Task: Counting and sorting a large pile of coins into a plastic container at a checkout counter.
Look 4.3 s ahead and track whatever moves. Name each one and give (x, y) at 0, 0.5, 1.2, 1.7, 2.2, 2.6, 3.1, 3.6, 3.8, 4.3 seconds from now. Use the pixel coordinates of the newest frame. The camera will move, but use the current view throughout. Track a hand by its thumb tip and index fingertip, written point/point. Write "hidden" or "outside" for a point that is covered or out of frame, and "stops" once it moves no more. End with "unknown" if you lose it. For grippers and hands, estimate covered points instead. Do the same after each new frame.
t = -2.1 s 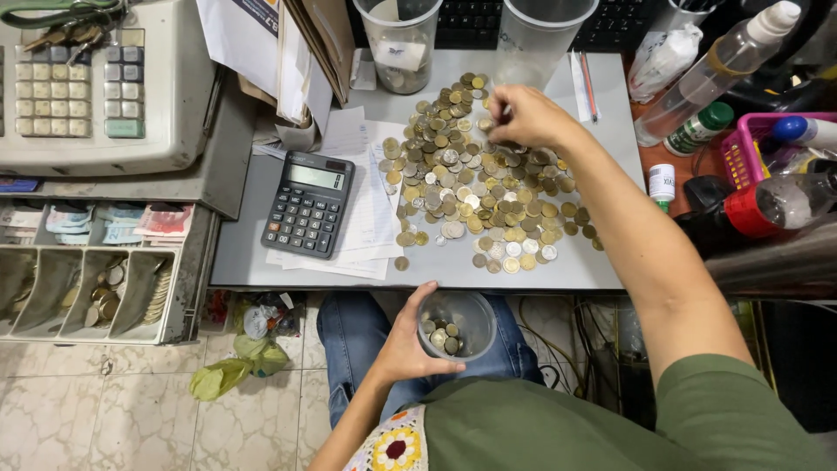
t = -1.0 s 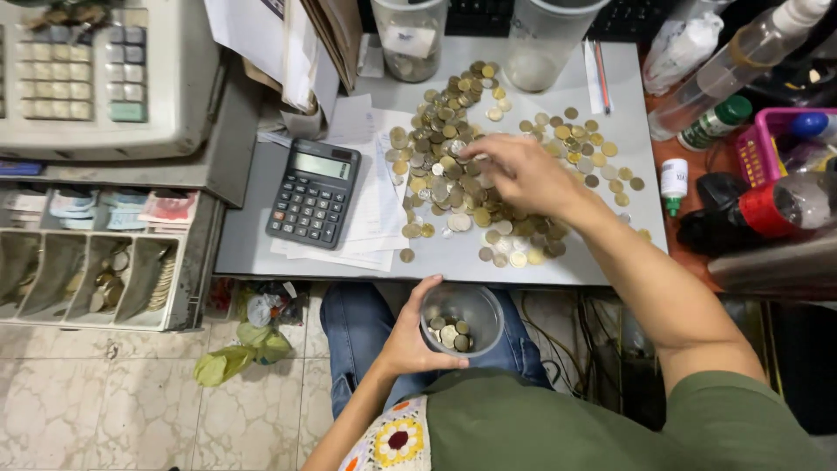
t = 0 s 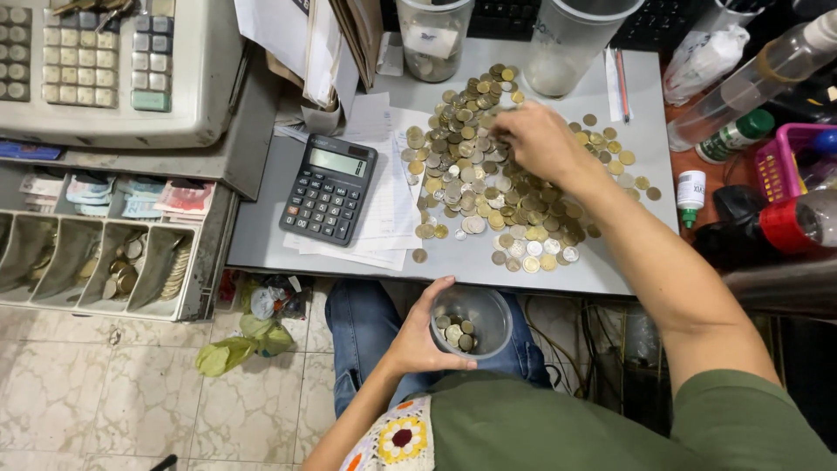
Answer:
right hand: (507, 143)/(498, 140) (481, 157)/(480, 144) (467, 102)/(454, 72) (513, 125)/(490, 128) (471, 111)/(464, 111) (482, 116)/(486, 98) (476, 167)/(469, 154) (472, 152)/(473, 137) (473, 151)/(476, 136) (487, 165)/(508, 149)

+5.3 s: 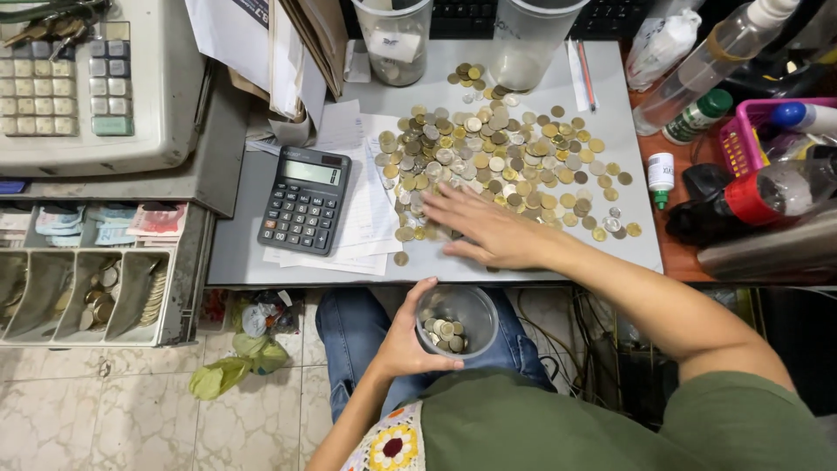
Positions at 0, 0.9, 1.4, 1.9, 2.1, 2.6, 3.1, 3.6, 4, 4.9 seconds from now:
right hand: (440, 252)/(418, 211) (439, 180)/(438, 170) (449, 182)/(445, 169) (466, 254)/(451, 257) (469, 222)/(449, 216) (469, 190)/(453, 193) (458, 211)/(455, 198) (471, 199)/(461, 194) (546, 154)/(552, 139) (555, 141)/(559, 121)

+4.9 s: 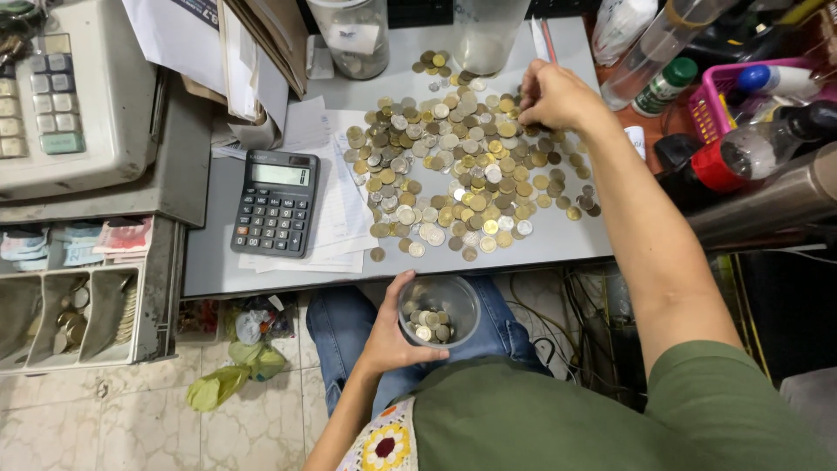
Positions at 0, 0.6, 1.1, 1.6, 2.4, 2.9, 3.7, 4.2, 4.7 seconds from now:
right hand: (523, 123)/(525, 103) (523, 128)/(532, 107) (497, 183)/(479, 160) (522, 145)/(507, 105) (465, 170)/(445, 167) (457, 161)/(452, 163) (457, 177)/(451, 169) (458, 194)/(454, 184) (469, 249)/(436, 237)

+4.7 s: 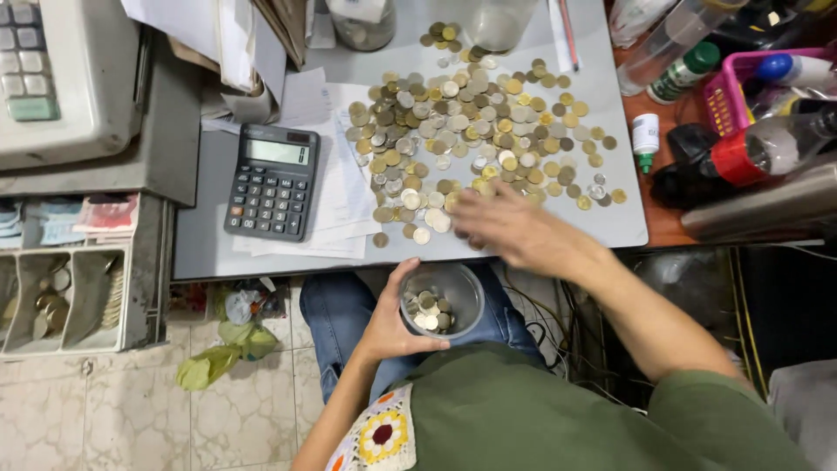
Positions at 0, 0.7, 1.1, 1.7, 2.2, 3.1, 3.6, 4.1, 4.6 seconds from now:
right hand: (477, 238)/(444, 224) (468, 191)/(454, 154) (477, 191)/(464, 178) (489, 171)/(476, 164) (474, 202)/(463, 196) (570, 134)/(562, 143) (424, 140)/(391, 126) (434, 126)/(369, 130) (371, 125)/(381, 104)

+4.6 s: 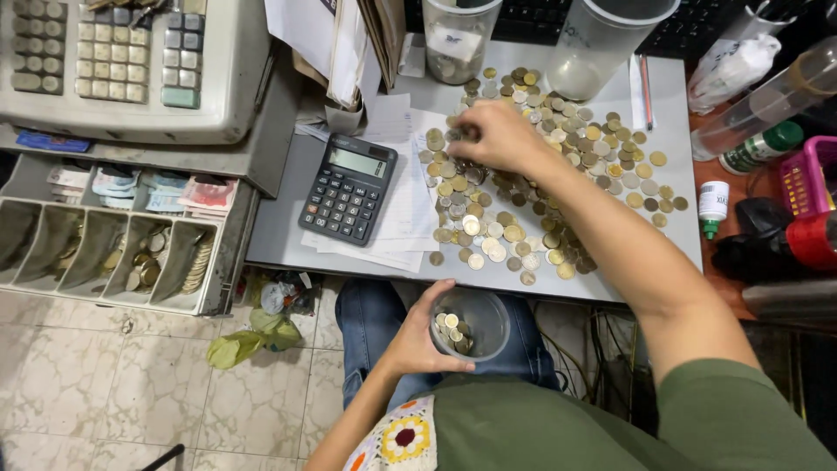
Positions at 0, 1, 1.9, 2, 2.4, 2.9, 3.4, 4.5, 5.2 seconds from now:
right hand: (442, 150)/(453, 133) (480, 166)/(449, 163) (462, 166)/(454, 151) (464, 165)/(458, 147) (471, 324)/(456, 308) (455, 177)/(459, 161) (444, 189)/(449, 170) (442, 151)/(440, 137) (462, 191)/(459, 177)

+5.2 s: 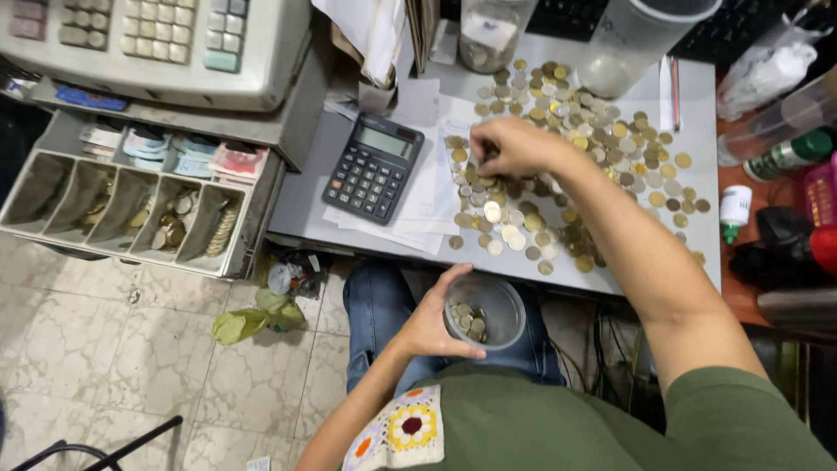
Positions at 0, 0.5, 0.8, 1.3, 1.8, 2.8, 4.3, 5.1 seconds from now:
right hand: (489, 179)/(487, 164) (495, 240)/(485, 231) (477, 113)/(477, 107) (537, 128)/(523, 118) (489, 115)/(493, 100) (531, 190)/(516, 158) (581, 178)/(565, 174) (549, 172)/(557, 160)

